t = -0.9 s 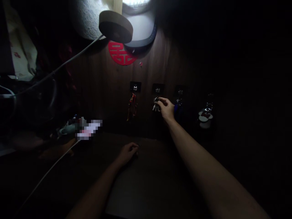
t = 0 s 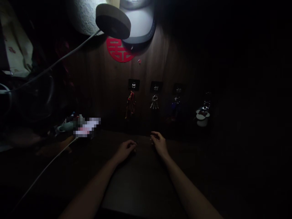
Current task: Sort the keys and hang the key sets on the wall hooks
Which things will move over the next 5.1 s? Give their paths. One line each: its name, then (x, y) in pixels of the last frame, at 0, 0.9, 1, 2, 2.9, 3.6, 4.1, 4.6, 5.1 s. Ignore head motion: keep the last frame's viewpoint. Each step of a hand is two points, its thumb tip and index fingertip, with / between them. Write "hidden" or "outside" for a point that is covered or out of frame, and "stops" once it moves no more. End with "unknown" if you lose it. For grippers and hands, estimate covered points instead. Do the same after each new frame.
left hand: (136, 144)/(137, 146) (134, 149)/(137, 142) (134, 149)/(136, 144) (135, 148)/(140, 143) (140, 143)/(140, 144) (147, 148)/(148, 145) (146, 148)/(145, 140) (144, 145)/(145, 144) (142, 142)/(142, 143)
right hand: (151, 136)/(151, 133) (145, 149)/(142, 148) (146, 149)/(142, 148) (150, 148)/(146, 145) (144, 151)/(144, 142) (149, 144)/(148, 144) (149, 144)/(148, 145) (149, 145)/(148, 146) (152, 143)/(150, 144)

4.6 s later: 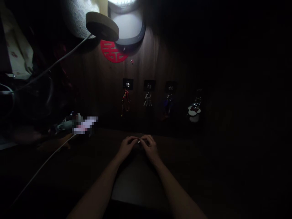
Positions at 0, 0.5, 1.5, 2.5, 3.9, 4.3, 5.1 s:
small ring of metal keys: (139, 143) (136, 140) (148, 97) (147, 99) stops
left hand: (137, 140)/(139, 139) (135, 137)/(136, 138) (148, 94)/(148, 91) (147, 98)/(147, 94) (129, 147)/(131, 147) (128, 146)/(131, 147) (132, 170)/(132, 171)
right hand: (141, 140)/(141, 141) (145, 138)/(143, 140) (148, 138)/(146, 138) (148, 138)/(146, 139) (145, 140)/(144, 141) (144, 150)/(143, 150) (149, 166)/(148, 162)

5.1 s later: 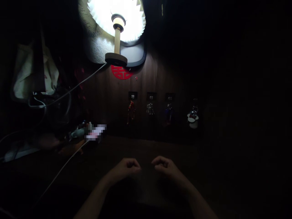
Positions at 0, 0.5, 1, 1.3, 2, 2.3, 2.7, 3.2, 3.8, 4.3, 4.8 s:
key set with red-orange cord: (131, 111) (131, 111) (131, 111) (131, 111) (131, 108) (132, 105) (131, 106) (132, 104) (124, 125) (117, 143) (117, 143)
left hand: (140, 169)/(140, 172) (126, 144)/(128, 127) (123, 144)/(120, 127) (119, 137)/(119, 125) (132, 112)/(130, 108) (136, 106)/(130, 104) (133, 109)/(132, 109) (133, 103)/(134, 106) (128, 133)/(127, 128) (157, 105)/(155, 107) (157, 104)/(156, 106)
right hand: (154, 167)/(153, 164) (185, 149)/(181, 132) (188, 148)/(191, 133) (182, 141)/(187, 128) (150, 149)/(147, 149) (151, 150)/(147, 150) (144, 122)/(139, 115) (138, 104)/(133, 97) (158, 106)/(154, 101) (159, 114)/(152, 108) (156, 104)/(152, 98)

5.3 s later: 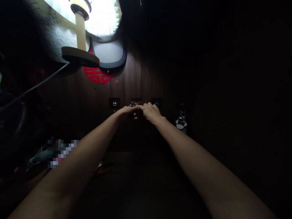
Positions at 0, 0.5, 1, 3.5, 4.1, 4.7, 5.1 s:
key set with red-orange cord: (103, 168) (103, 168) (103, 168) (103, 168) (103, 168) (102, 175) (101, 192)
key set with blue tags: (155, 118) (155, 118) hidden hidden (128, 172) stops
key set with white fobs: (181, 125) (181, 125) (181, 125) (186, 125) (140, 184) stops
left hand: (140, 109)/(137, 109) (127, 160)/(124, 155) unknown
right hand: (142, 110)/(136, 106) (162, 117)/(155, 107) (163, 125)/(156, 120) (189, 113)/(183, 107) (170, 152)/(164, 141) (150, 171)/(144, 164) (153, 166)/(149, 163)

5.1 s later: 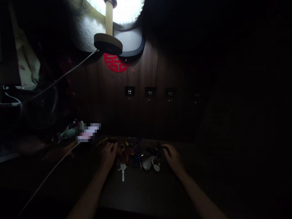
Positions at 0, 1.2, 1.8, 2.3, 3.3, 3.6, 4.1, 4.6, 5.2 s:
black car key fob: (154, 150) (154, 150) (154, 150) (154, 150) (157, 152) (163, 153) (170, 151) (169, 147) (178, 132)
left hand: (117, 144)/(119, 149) (111, 141)/(112, 155) (111, 133)/(115, 141) (124, 144)/(126, 140) (130, 153)/(132, 150) (130, 152)/(132, 150) (129, 151)/(131, 150) stops
right hand: (164, 149)/(161, 147) (175, 144)/(170, 159) (165, 146)/(163, 149) (168, 150)/(162, 143) (162, 153)/(160, 152) (165, 148)/(166, 151) (173, 144)/(171, 143) (173, 143)/(171, 138) (178, 126)/(179, 124)

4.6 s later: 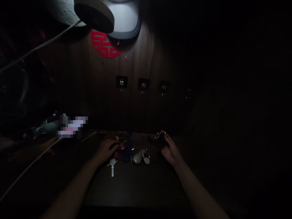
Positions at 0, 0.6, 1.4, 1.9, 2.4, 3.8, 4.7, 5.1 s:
key set with red-orange cord: (116, 156) (116, 156) (116, 156) (116, 156) (116, 156) (111, 154) (112, 151) (112, 151)
black car key fob: (160, 140) (170, 125) (190, 102) stops
left hand: (119, 145)/(121, 144) (118, 144)/(120, 144) (118, 144)/(120, 144) (118, 144)/(120, 144) (118, 144)/(119, 145) (127, 146)/(130, 145) (145, 147)/(145, 143) (138, 139)/(139, 139)
right hand: (164, 136)/(162, 132) (170, 120)/(171, 118) (188, 99)/(192, 96) (183, 107)/(190, 104) (173, 127)/(176, 122) (145, 143)/(145, 140) (146, 135)/(147, 138) (146, 136)/(144, 138)

